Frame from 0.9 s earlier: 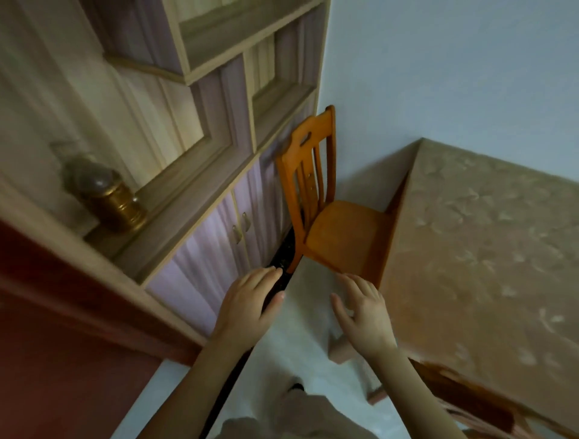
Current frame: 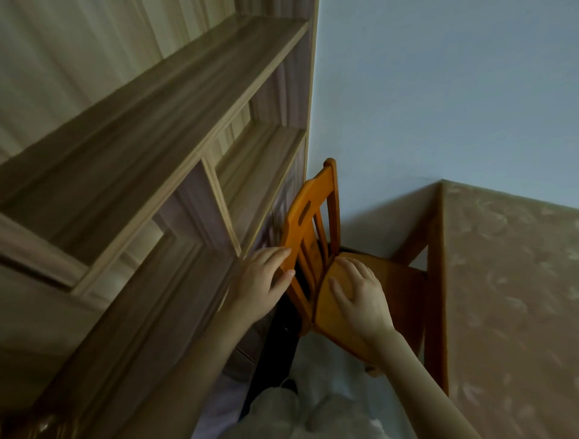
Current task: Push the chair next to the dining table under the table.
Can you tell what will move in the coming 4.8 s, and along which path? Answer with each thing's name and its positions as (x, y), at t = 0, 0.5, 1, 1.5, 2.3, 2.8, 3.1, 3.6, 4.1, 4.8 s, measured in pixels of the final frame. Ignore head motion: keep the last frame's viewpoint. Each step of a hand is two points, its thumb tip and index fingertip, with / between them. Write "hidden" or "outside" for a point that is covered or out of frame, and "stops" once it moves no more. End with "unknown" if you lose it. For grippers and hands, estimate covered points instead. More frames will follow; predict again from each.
orange wooden chair: (337, 262) (337, 262) (336, 272) (336, 270) (343, 276) (350, 278) (350, 278) (351, 275) (353, 275) (366, 265)
left hand: (293, 267)/(291, 248) (289, 225)/(278, 202) (293, 221)/(290, 201) (295, 224)/(289, 202) (314, 240)/(305, 219) (334, 265)/(319, 242) (334, 264)/(320, 242) (333, 249)/(324, 218) (330, 247)/(326, 216) (350, 221)/(348, 194)
right hand: (333, 276)/(336, 257) (290, 258)/(304, 234) (268, 258)/(290, 241) (267, 259)/(293, 239) (291, 284)/(313, 258) (321, 315)/(336, 281) (321, 315)/(336, 280) (325, 280)/(340, 260) (325, 288)/(335, 265) (338, 259)/(351, 242)

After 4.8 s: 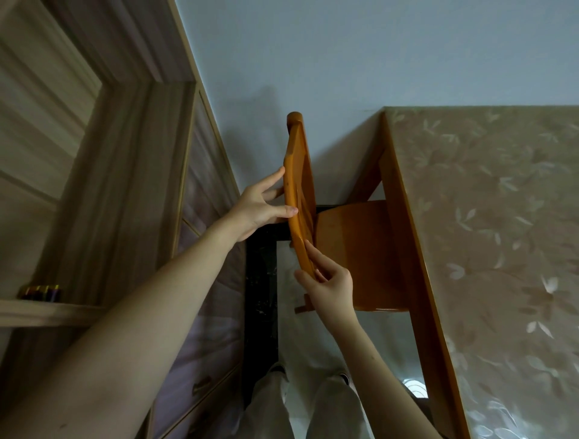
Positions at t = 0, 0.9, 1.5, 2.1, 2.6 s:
orange wooden chair: (324, 228) (320, 225) (329, 228) (335, 227) (335, 229)
left hand: (298, 214)/(283, 171) (302, 212)/(281, 169) (309, 230)/(289, 183) (323, 230)/(302, 182) (321, 225)/(298, 180)
right hand: (298, 272)/(306, 241) (294, 264)/(306, 239) (301, 285)/(314, 249) (320, 288)/(329, 253) (314, 281)/(326, 249)

